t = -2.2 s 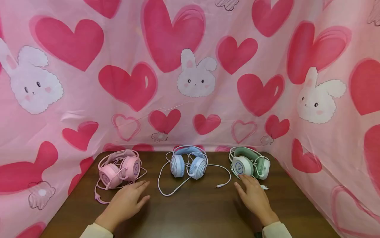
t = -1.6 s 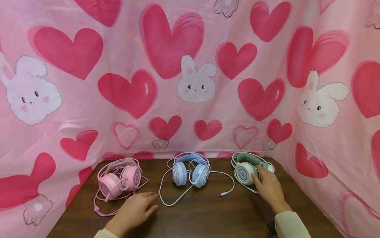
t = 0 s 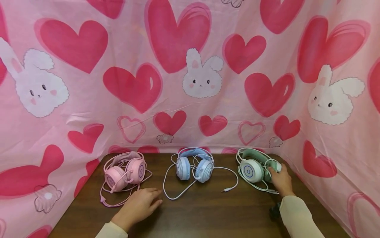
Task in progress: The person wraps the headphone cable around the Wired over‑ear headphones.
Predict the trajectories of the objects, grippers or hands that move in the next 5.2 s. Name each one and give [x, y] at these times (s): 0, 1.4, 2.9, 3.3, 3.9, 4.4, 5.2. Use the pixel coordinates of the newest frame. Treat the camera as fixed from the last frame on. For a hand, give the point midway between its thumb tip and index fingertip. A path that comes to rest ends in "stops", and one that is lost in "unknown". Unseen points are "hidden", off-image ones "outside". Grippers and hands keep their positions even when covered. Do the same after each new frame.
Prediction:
green and white wired headphones: [258, 166] [255, 162] [221, 169] [220, 170] [219, 172] [214, 177] [211, 178]
left hand: [161, 199] [172, 195] [191, 178] [199, 177] [198, 177] [190, 192] [184, 192]
right hand: [279, 167] [277, 160] [245, 162] [242, 162] [241, 163] [234, 167] [231, 172]

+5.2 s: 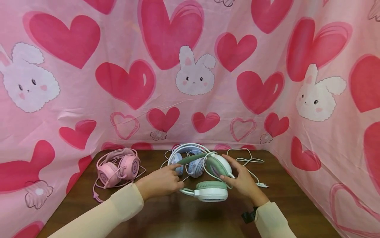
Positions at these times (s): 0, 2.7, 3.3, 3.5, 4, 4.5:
green and white wired headphones: [203, 173] [204, 154] [200, 151] [198, 150] [194, 144] [192, 141]
left hand: [177, 186] [188, 179] [186, 172] [185, 171] [180, 165] [179, 159]

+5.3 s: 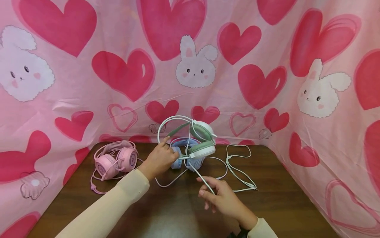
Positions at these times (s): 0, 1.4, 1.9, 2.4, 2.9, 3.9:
green and white wired headphones: [188, 139] [199, 165] [199, 176] [201, 188] [202, 194] [204, 194]
left hand: [172, 156] [176, 176] [172, 185] [171, 192] [173, 196] [173, 198]
right hand: [198, 189] [213, 182] [221, 177] [223, 173] [228, 168] [226, 167]

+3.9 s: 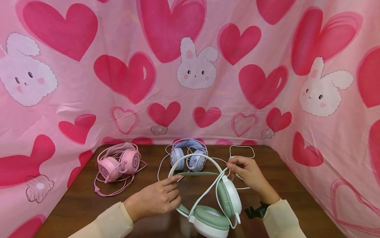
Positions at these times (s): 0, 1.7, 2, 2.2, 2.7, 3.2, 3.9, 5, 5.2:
green and white wired headphones: [207, 195] [217, 172] [217, 166] [215, 162] [210, 153] [207, 149] [203, 146] [196, 147] [196, 150]
left hand: [176, 200] [190, 186] [192, 181] [192, 179] [190, 173] [188, 169] [186, 165] [178, 164] [177, 167]

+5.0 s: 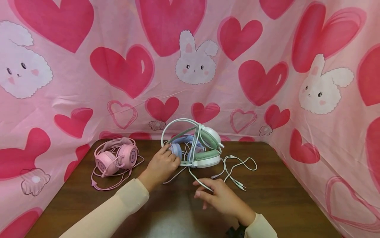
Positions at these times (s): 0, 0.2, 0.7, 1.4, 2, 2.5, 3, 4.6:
green and white wired headphones: [194, 143] [194, 147] [197, 159] [200, 171] [202, 179] [203, 184] [204, 188] [210, 145]
left hand: [175, 160] [175, 163] [177, 172] [180, 180] [177, 185] [175, 189] [174, 192] [190, 166]
right hand: [194, 192] [197, 192] [207, 183] [212, 173] [225, 164] [225, 161] [227, 161] unknown

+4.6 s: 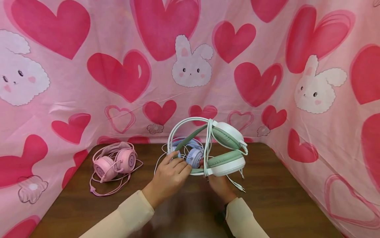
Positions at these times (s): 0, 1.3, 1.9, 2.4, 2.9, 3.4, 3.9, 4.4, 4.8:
green and white wired headphones: [208, 147] [198, 139] [196, 139] [193, 141] [192, 148] [194, 156] [193, 163] [193, 165] [196, 172]
left hand: [188, 168] [182, 157] [180, 156] [177, 157] [175, 164] [174, 170] [174, 175] [173, 176] [173, 181]

